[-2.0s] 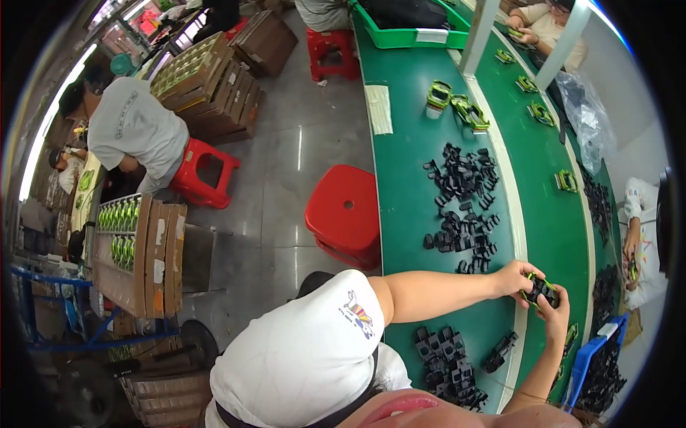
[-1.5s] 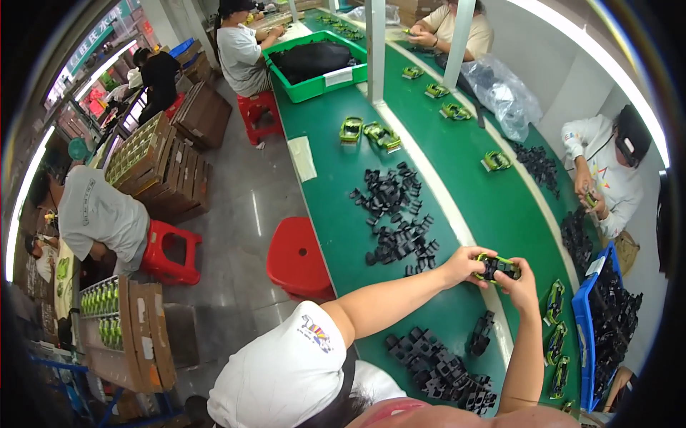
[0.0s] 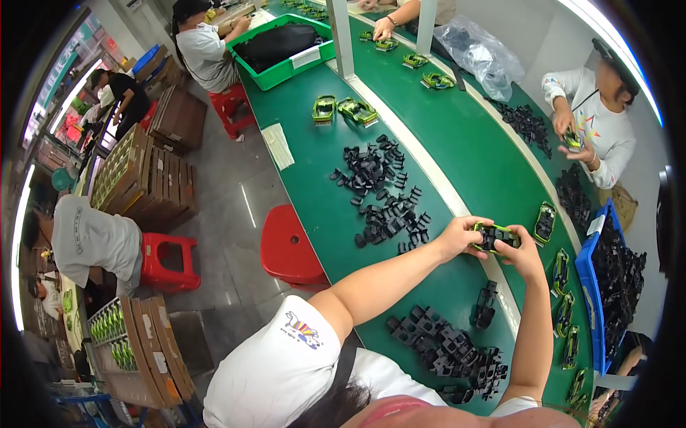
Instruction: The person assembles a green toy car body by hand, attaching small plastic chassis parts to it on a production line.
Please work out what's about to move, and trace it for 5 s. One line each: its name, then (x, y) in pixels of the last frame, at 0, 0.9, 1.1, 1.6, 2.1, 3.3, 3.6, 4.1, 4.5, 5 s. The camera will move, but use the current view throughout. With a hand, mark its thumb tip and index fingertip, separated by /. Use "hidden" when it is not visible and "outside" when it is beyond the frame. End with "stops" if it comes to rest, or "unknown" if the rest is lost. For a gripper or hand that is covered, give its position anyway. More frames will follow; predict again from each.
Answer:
green toy car body with black interior: (495, 239) (499, 229) (500, 232) (464, 221) (473, 224) (514, 251) (490, 245) (500, 256) stops
small black plastic seat piece: hidden hidden hidden hidden hidden (427, 222) (494, 248) (518, 285) (504, 258) (501, 257)
left hand: (478, 238)/(489, 224) (480, 232)/(490, 216) (482, 235)/(492, 218) (471, 211)/(482, 199) (467, 221)/(482, 209) (497, 254)/(504, 235) (485, 250)/(496, 233) (482, 252)/(496, 237) (484, 257)/(499, 243) (484, 257)/(498, 243)
right hand: (495, 243)/(504, 231) (498, 262)/(519, 241) (438, 326)/(453, 307) (370, 358)/(377, 354) (484, 299)/(503, 285) (435, 224)/(436, 222) (499, 242)/(497, 231) (526, 281)/(523, 275) (511, 258)/(513, 257) (510, 257)/(512, 261)

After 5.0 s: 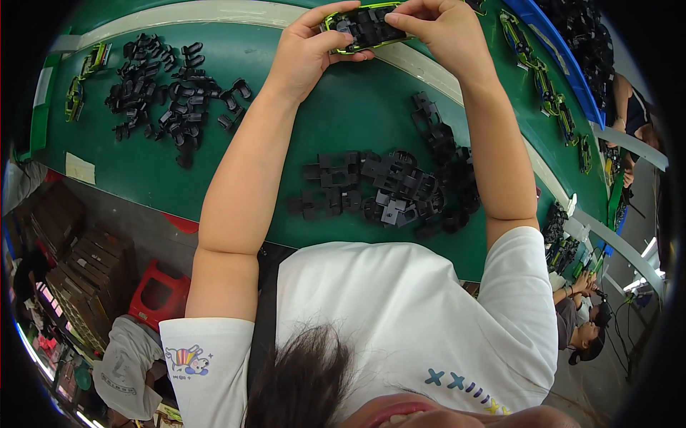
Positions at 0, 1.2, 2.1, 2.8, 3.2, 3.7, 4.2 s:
left hand: (347, 39)/(357, 9) (345, 37)/(353, 7) (335, 30)/(346, 0) (329, 33)/outside (330, 35)/(352, 3) (343, 38)/(355, 6) (347, 40)/(356, 9)
right hand: (392, 16)/(400, 20) (383, 17)/(391, 5) (380, 1)/outside outside outside/(395, 2) (414, 1)/(400, 5) (397, 33)/(394, 6)

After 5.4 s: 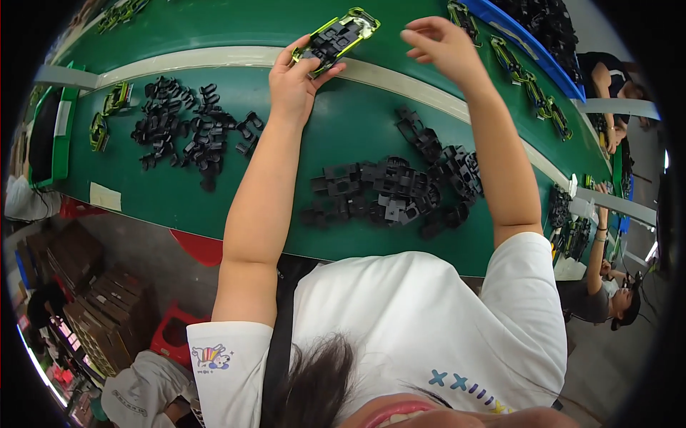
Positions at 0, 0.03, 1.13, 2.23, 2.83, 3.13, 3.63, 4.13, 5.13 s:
green toy car body with black interior: (337, 41) (332, 40) (452, 30) stops
green toy car body shell: hidden hidden hidden (317, 86) (312, 67) (305, 66) (301, 65) (311, 61) (363, 76)
black plastic chassis insert: (418, 132) (418, 132) (418, 132) (418, 132) (416, 128) (406, 118) (403, 145) (402, 128) (390, 65)
left hand: (317, 59)/(314, 38) (317, 60)/(312, 38) (349, 61)/(348, 58) (326, 53)/(328, 47) (293, 42)/(310, 39) (285, 43)/(302, 39) (282, 42)/(303, 39) (284, 41)/(305, 39) (308, 48)/(341, 54)
right hand: (401, 29)/(408, 27) (384, 33)/(395, 33) outside (382, 89)/(382, 40) (409, 120)/(406, 101) (421, 118)/(417, 88) (427, 143)/(422, 123) (411, 138)/(415, 117) (415, 87)/(408, 59)

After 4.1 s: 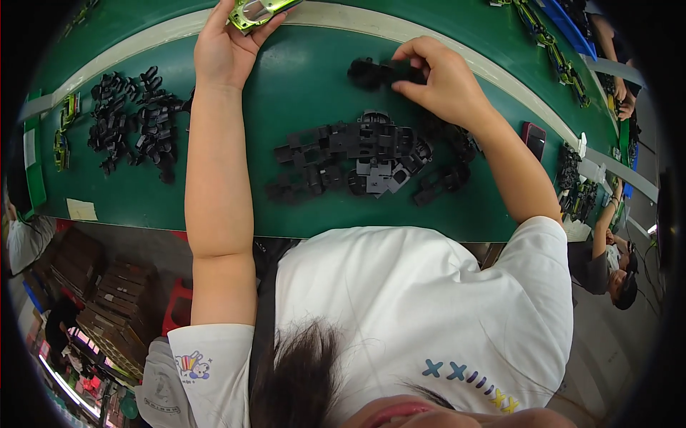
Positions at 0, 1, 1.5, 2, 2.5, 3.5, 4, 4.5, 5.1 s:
green toy car body shell: (263, 10) (330, 17) (342, 18) (342, 19) (343, 17) (342, 14) (298, 14) (349, 4) (335, 7)
black plastic chassis insert: (386, 75) outside (337, 8) (340, 15) (341, 15) (342, 13) (343, 9) (343, 4) (336, 6)
small black plastic seat piece: (197, 101) (197, 101) (197, 101) (197, 101) (197, 101) (197, 101) (197, 101) (206, 93) outside
left hand: outside outside outside outside (315, 17)/outside (310, 15)/outside (323, 14)/outside (336, 6)/outside (308, 11)/outside
right hand: (398, 87)/(402, 62) (397, 23)/outside (378, 28)/outside (373, 34)/(354, 6) (372, 34)/(357, 8) (355, 2)/outside (249, 40)/(219, 29) (215, 92)/(206, 80) outside

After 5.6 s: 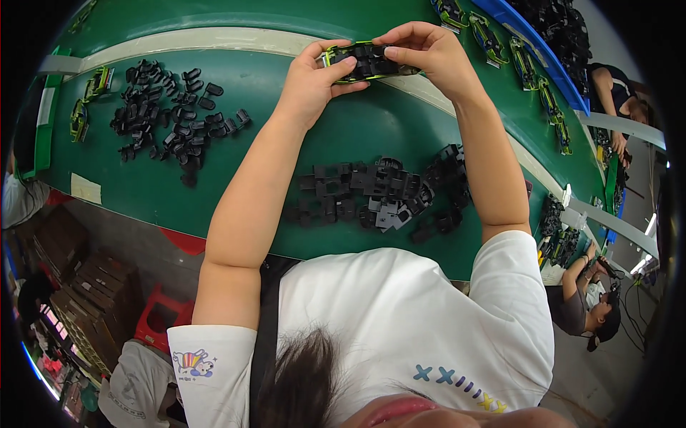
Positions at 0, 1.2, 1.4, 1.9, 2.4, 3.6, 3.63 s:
green toy car body shell: (370, 62) (368, 60) (367, 60) (367, 60) (351, 40) outside outside
black plastic chassis insert: (370, 61) (367, 60) (366, 60) (368, 60) (351, 41) outside outside
small black plastic seat piece: (375, 53) (371, 58) (368, 59) (368, 59) (353, 38) hidden hidden
left hand: (352, 58)/(348, 45) (347, 57)/(347, 44) (346, 58)/(347, 44) (345, 57)/(345, 43) (332, 47)/(323, 36) (321, 36)/(330, 34) (320, 39)/(332, 36)
right hand: (387, 51)/(382, 41) (375, 51)/(377, 42) (374, 58)/(376, 41) (374, 48)/(381, 31) (386, 24)/(406, 38) (114, 71)/(116, 32) (102, 92)/(98, 51)

